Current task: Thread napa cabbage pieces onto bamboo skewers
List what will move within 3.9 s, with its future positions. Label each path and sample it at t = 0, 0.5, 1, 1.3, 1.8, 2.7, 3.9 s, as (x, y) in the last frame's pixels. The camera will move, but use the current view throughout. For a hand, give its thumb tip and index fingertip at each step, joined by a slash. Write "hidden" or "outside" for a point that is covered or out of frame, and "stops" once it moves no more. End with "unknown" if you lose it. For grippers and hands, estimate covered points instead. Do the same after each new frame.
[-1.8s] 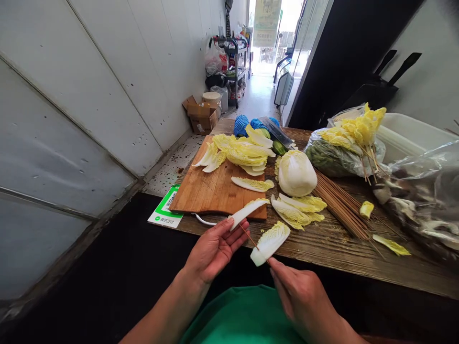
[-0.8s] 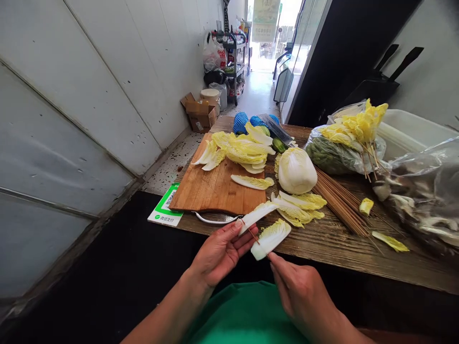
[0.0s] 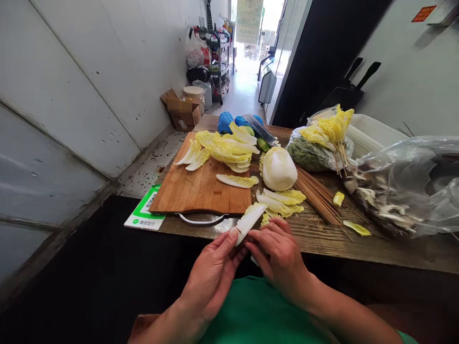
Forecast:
bamboo skewer: (249, 240) hidden hidden hidden hidden hidden (266, 273)
broad napa cabbage leaf: (267, 222) (272, 238) (277, 244) (279, 246) (281, 246) (279, 246) (271, 257)
narrow napa cabbage leaf: (249, 221) (243, 226) (247, 233) (247, 234) (247, 235) (248, 237) (249, 226)
left hand: (241, 231)/(244, 226) (234, 243)/(237, 239) (236, 246)/(241, 243) (236, 247)/(242, 244) (240, 248)/(245, 246) (244, 250)/(250, 253) (242, 242)/(245, 244)
right hand: (250, 241)/(245, 240) (250, 257)/(241, 250) (254, 262)/(243, 256) (255, 264)/(243, 255) (255, 263)/(246, 258) (256, 260)/(248, 266) (278, 289)/(263, 297)

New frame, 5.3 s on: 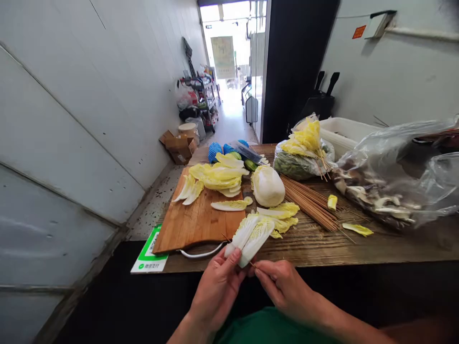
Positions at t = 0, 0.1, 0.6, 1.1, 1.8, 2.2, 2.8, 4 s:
bamboo skewer: (250, 264) (248, 256) (246, 253) (247, 255) (241, 249) (245, 241) (232, 258) (241, 259)
broad napa cabbage leaf: (256, 241) (251, 236) (246, 243) (246, 244) (247, 233) (249, 224) (237, 234) (248, 243)
narrow napa cabbage leaf: (242, 235) (238, 230) (233, 238) (233, 237) (234, 230) (236, 218) (223, 228) (236, 227)
small napa cabbage leaf: (193, 194) (193, 194) (193, 194) (193, 194) (209, 233) (209, 210) stops
left hand: (242, 250)/(248, 238) (238, 247)/(244, 234) (178, 202)/(176, 199) (185, 208)/(191, 206) (203, 248)/(196, 240) (212, 236)/(212, 225) (225, 242)/(226, 233) (231, 238)/(232, 233)
right hand: (257, 272)/(261, 291) (255, 267)/(253, 280) (256, 267)/(247, 267) (255, 268)/(249, 270) (249, 258)/(245, 265) (251, 249)/(245, 249) (239, 269)/(233, 276) (251, 272)/(244, 280)

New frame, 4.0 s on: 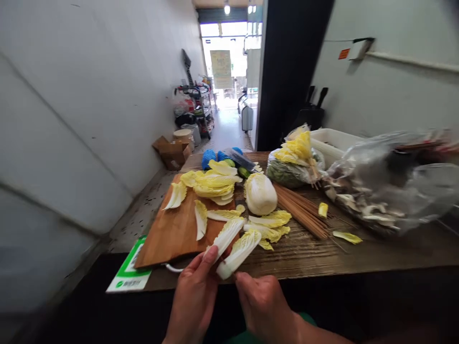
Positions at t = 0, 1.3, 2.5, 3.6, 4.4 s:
bamboo skewer: (231, 271) (235, 283) (232, 296) (240, 302) (217, 286)
broad napa cabbage leaf: (240, 253) (240, 262) (239, 281) (245, 284) (233, 312)
narrow napa cabbage leaf: (227, 236) (226, 258) (225, 276) (230, 278) (234, 262)
small napa cabbage leaf: (201, 219) (205, 240) (202, 249) (210, 247) (214, 260)
left hand: (221, 248)/(223, 242) (195, 248)/(198, 246) (190, 259)/(193, 258) (204, 259)/(207, 259) (209, 276)/(213, 279)
right hand: (241, 286)/(234, 294) (245, 292)/(236, 289) (250, 313)/(237, 305) (256, 317)/(245, 306) (223, 287)/(214, 289)

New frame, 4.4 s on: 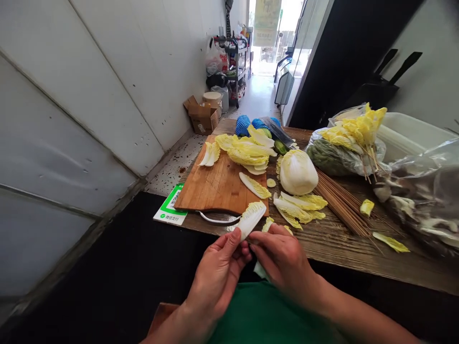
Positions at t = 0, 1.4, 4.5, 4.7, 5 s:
bamboo skewer: (249, 242) hidden hidden (286, 296) (282, 289)
broad napa cabbage leaf: (264, 268) (281, 302) hidden (300, 277) (291, 271)
narrow napa cabbage leaf: (268, 226) (279, 250) hidden (279, 269) (272, 264)
small napa cabbage leaf: (250, 219) (260, 240) (262, 247) (262, 240) (255, 235)
left hand: (241, 231)/(244, 235) (257, 260)/(259, 264) (250, 255)/(256, 277) (249, 250)/(259, 257) (252, 248)/(258, 246)
right hand: (254, 244)/(245, 243) (270, 268)/(258, 275) unknown

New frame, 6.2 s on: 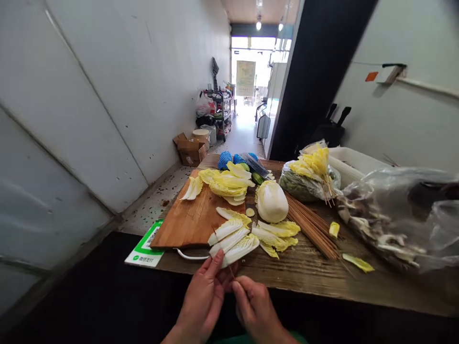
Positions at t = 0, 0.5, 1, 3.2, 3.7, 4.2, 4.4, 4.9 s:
bamboo skewer: (232, 270) (225, 273) (225, 276) (258, 256) (256, 257) (236, 281) (233, 279) (232, 282)
broad napa cabbage leaf: (240, 250) (237, 253) (238, 258) (263, 252) (260, 252) (246, 263) (243, 260) (246, 268)
narrow napa cabbage leaf: (229, 242) (225, 242) (228, 248) (255, 244) (251, 244) (234, 257) (232, 254) (232, 263)
small napa cabbage leaf: (225, 230) (220, 231) (218, 234) (249, 232) (245, 234) (226, 248) (224, 247) (224, 254)
slender napa cabbage leaf: (194, 188) (194, 188) (194, 188) (194, 188) (198, 187) (212, 231) (214, 233) (215, 234)
left hand: (227, 255)/(227, 247) (226, 261)/(229, 261) (219, 256)/(222, 250) (201, 207)/(204, 203) (198, 201)/(200, 199) (201, 246)/(204, 240) (201, 246)/(207, 237) (204, 248)/(208, 242)
right hand: (234, 283)/(230, 302) (229, 284)/(228, 304) (230, 292)/(229, 311) (266, 284)/(257, 276) (264, 283)/(255, 278) (248, 294)/(239, 293) (244, 293)/(237, 288) (236, 288)/(230, 301)

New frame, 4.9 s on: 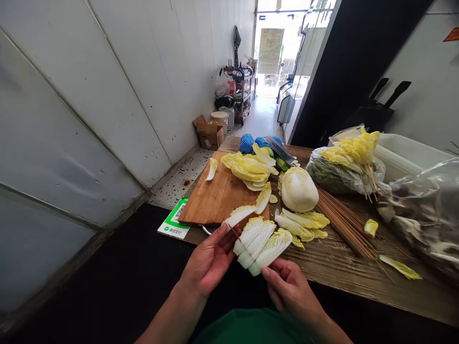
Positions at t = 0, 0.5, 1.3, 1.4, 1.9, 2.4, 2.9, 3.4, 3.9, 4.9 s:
bamboo skewer: (257, 263) (263, 268) (264, 271) (263, 271) (263, 276) (264, 276) (266, 277) (272, 270) (316, 326) outside
broad napa cabbage leaf: (271, 251) (283, 256) (284, 258) (284, 258) (284, 260) (285, 261) (287, 262) (287, 254) (328, 294) outside
narrow napa cabbage leaf: (257, 245) (266, 248) (265, 251) (266, 251) (265, 253) (266, 254) (267, 254) (271, 249) (305, 295) outside
small napa cabbage leaf: (248, 235) (256, 239) (255, 241) (255, 241) (254, 244) (256, 244) (256, 244) (261, 240) (288, 289) outside
slender napa cabbage leaf: (239, 215) (240, 214) (240, 216) (241, 216) (241, 217) (242, 216) (247, 217) (248, 220) (264, 257) (275, 298)
left hand: (228, 226)/(232, 222) (228, 226)/(233, 221) (227, 229)/(232, 222) (226, 229)/(232, 222) (227, 229)/(232, 223) (228, 229)/(232, 222) (231, 230)/(237, 225) (234, 228)/(242, 229) (264, 285)/(266, 294) (273, 333)/outside
right hand: (261, 269)/(254, 278) (267, 277)/(253, 272) (268, 279)/(257, 285) (269, 280)/(256, 282) (268, 285)/(262, 300) (269, 285)/(262, 301) (270, 286)/(273, 307) (277, 276)/(271, 289) (329, 338)/outside outside

